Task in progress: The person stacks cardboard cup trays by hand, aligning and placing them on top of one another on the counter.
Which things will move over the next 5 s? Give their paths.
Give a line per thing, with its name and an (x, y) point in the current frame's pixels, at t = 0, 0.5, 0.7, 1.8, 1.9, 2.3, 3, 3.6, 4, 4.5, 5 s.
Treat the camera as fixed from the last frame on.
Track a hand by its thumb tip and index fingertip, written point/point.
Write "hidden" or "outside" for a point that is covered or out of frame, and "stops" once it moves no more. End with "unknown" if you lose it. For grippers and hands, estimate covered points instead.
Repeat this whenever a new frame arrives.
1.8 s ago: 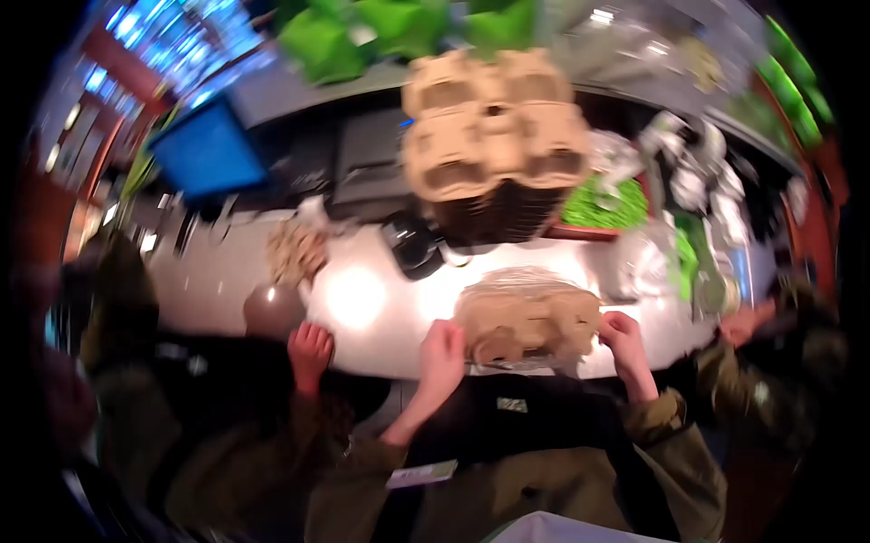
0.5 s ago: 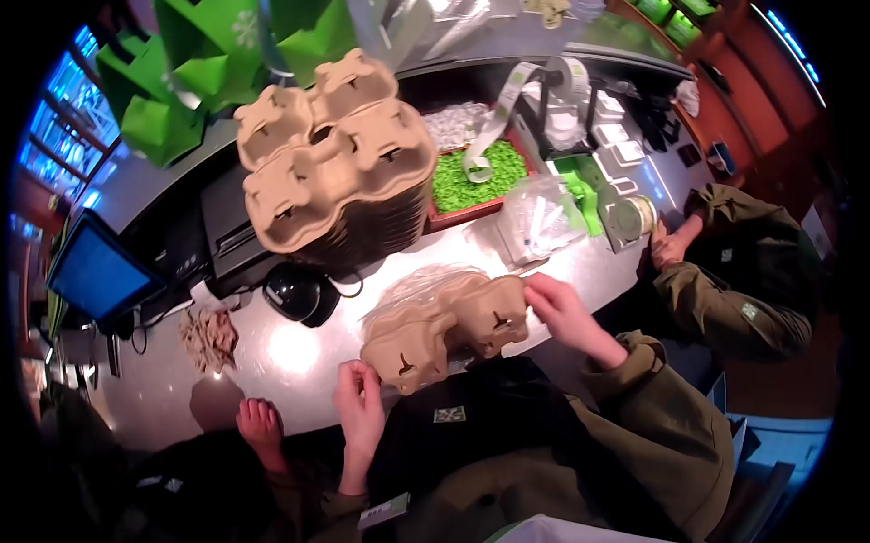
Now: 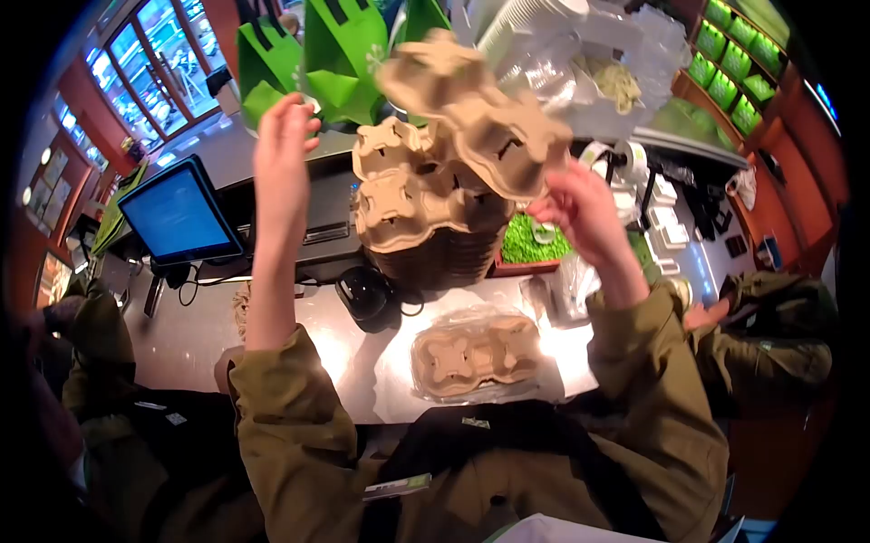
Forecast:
brown cardboard two-cup tray: (473, 114) (464, 150) (467, 158) (470, 171) stops
brown cardboard two-cup tray: (478, 356) (478, 356) (478, 356) (478, 356) (478, 356) (480, 358) (504, 344) (420, 128) stops
left hand: (302, 109)/(307, 100) (408, 189)/(397, 164) (473, 198)/(466, 163) (121, 391)/(116, 346) (247, 338)/(248, 327) (421, 379)/(419, 380) (417, 371)/(413, 372) (350, 151)/(351, 147) (359, 301)/(363, 300) (420, 368)/(416, 372) (416, 369)/(417, 375)
right hand: (556, 175)/(538, 166) (498, 197)/(478, 213) (509, 203)/(496, 224) (542, 345)/(550, 350) (536, 344)/(543, 350) (546, 352)/(551, 355) (577, 328)/(579, 317) (491, 134)/(486, 133) (572, 262)/(564, 257) (544, 350)/(547, 352) (548, 356)/(553, 358)

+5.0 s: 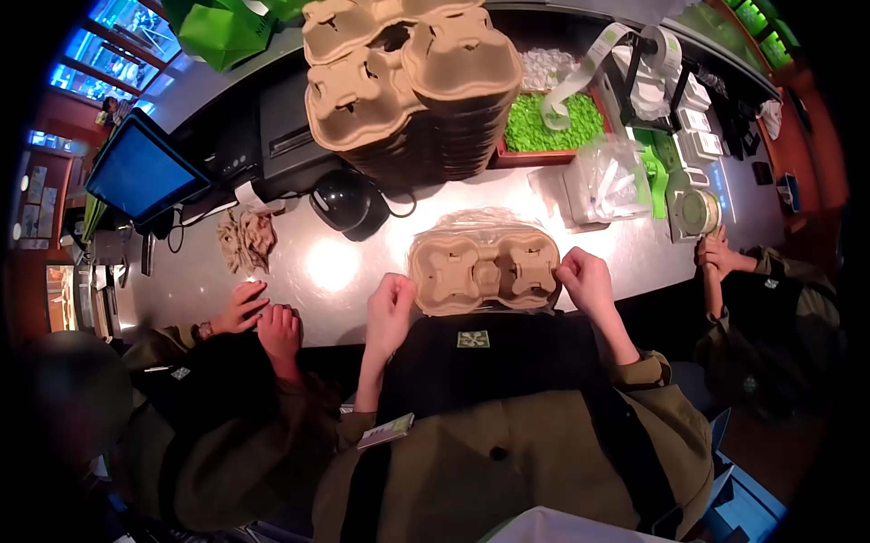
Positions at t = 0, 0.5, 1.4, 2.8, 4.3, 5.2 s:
brown cardboard two-cup tray: (484, 270) (482, 266) (348, 117) (329, 66) hidden hidden
brown cardboard two-cup tray: hidden hidden (493, 292) (487, 272) (402, 76) (402, 76)
brown cardboard two-cup tray: hidden hidden hidden hidden (488, 274) outside
left hand: (408, 285)/(409, 291) (392, 276)/(391, 281) (232, 233)/(231, 188) (411, 281)/(411, 288) (420, 276)/(415, 281) unknown
right hand: (561, 268)/(567, 270) (576, 269)/(573, 277) (459, 208)/(438, 191) (569, 266)/(570, 273) (560, 268)/(562, 273) (539, 66)/(510, 90)

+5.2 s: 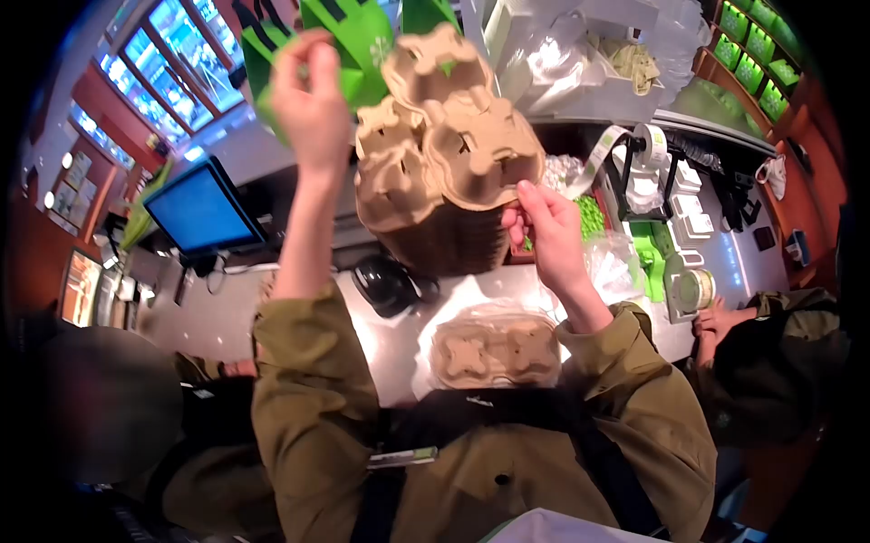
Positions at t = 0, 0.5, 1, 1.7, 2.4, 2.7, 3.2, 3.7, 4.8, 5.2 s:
brown cardboard two-cup tray: (462, 119) (476, 140) stops
left hand: (327, 45)/(327, 37) (476, 101)/(448, 75) (442, 353)/(439, 355) (444, 323)/(453, 324) (441, 357)/(439, 349) (437, 377)/(436, 376) (437, 373)/(436, 374) (435, 338)/(442, 336) (431, 358)/(429, 363) (438, 368)/(434, 365)
right hand: (527, 187)/(508, 204) (542, 262)/(532, 276) (559, 351)/(561, 355) (555, 330)/(538, 317) (561, 333)/(558, 338) (561, 344)/(562, 349) (562, 358)/(567, 359) (551, 322)/(551, 326) (565, 337)/(566, 343) (558, 350)/(558, 353)

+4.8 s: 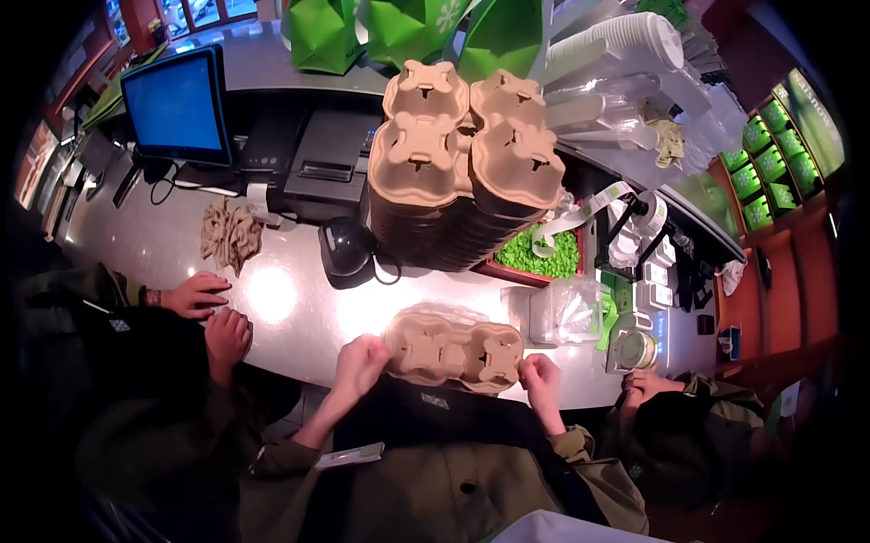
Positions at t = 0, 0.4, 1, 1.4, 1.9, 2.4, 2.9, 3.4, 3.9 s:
brown cardboard two-cup tray: (454, 350) (448, 352) (460, 338) (498, 229) (474, 69) (477, 91) stops
brown cardboard two-cup tray: hidden hidden hidden (445, 351) (445, 351) (445, 351) (448, 347) (455, 348) (463, 93)
left hand: (383, 348)/(378, 352) (385, 359)/(381, 355) (386, 343)/(382, 336) (364, 261)/(370, 245) (394, 75)/(400, 71) (354, 265)/(355, 269) (387, 345)/(384, 347) (377, 325)/(376, 326) (408, 64)/(411, 46)
right hand: (522, 362)/(521, 368) (510, 371)/(509, 374) (524, 364)/(519, 368) (649, 281)/(658, 249) (565, 94)/(565, 95) (603, 271)/(589, 270) (507, 363)/(509, 369) (524, 370)/(523, 377) (469, 181)/(451, 201)

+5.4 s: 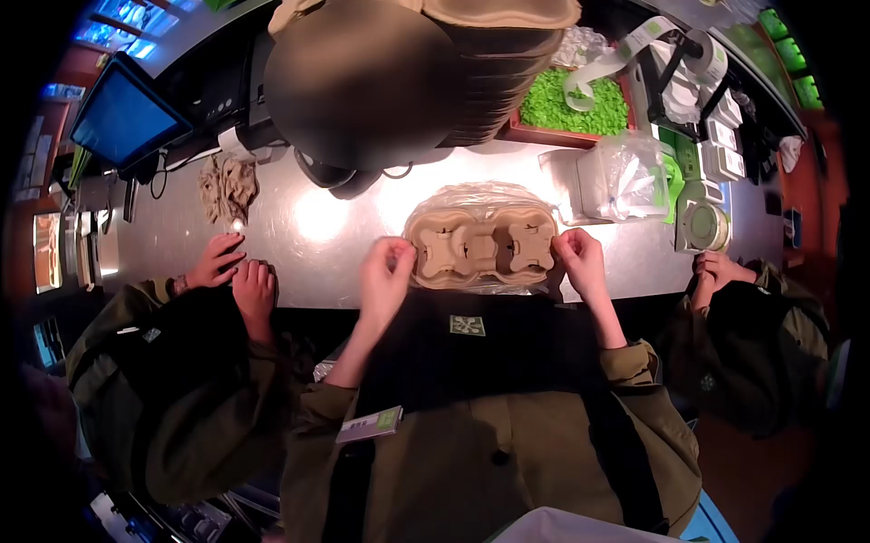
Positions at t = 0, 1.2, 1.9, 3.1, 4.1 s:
brown cardboard two-cup tray: (481, 246) (490, 240) (474, 78) (328, 25) hidden
brown cardboard two-cup tray: hidden hidden (481, 304) (484, 243) outside
left hand: (409, 250)/(406, 250) (406, 264)/(402, 261) (239, 177)/(230, 135) (413, 250)/(408, 255) unknown
right hand: (556, 239)/(560, 245) (574, 242)/(575, 247) (705, 155)/(706, 98) (558, 242)/(561, 245) (638, 102)/(598, 133)

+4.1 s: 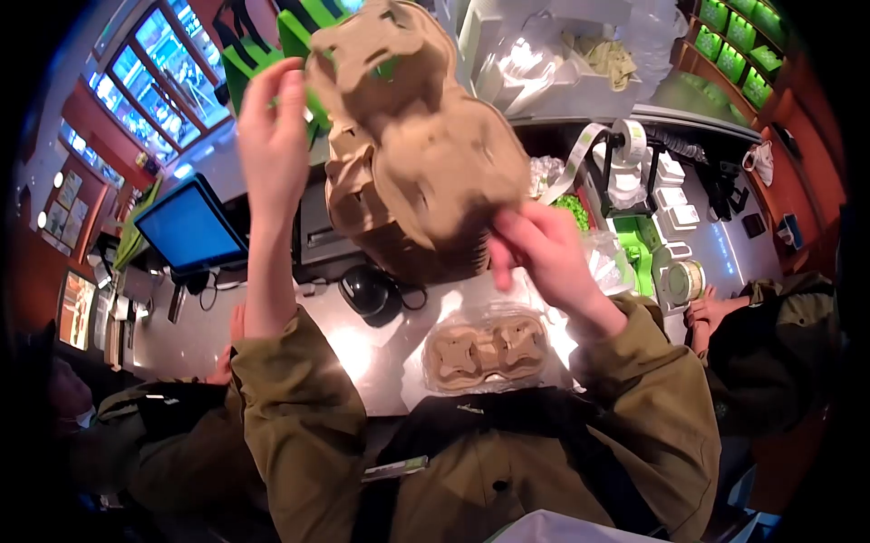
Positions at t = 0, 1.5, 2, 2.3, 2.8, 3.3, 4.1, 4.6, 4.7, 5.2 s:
brown cardboard two-cup tray: (419, 125) (450, 137) stops
brown cardboard two-cup tray: (485, 350) (491, 351) (480, 350) (469, 352) (488, 352) (405, 165) (397, 105) (368, 105) stops
left hand: (295, 75)/(299, 66) (423, 362)/(416, 356) (411, 359)/(404, 358) (403, 352)/(397, 353) (423, 370)/(418, 372) (287, 229)/(267, 200) (319, 134)/(320, 126) (427, 360)/(425, 362) (427, 359)/(423, 362) (423, 352)/(421, 359)
right hand: (503, 218)/(493, 240) (552, 343)/(552, 345) (543, 343)/(546, 344) (540, 348)/(540, 353) (545, 348)/(547, 348) (534, 166)/(528, 128) (451, 93)/(460, 96) (539, 345)/(541, 345) (541, 343)/(542, 344) (543, 336)/(545, 342)

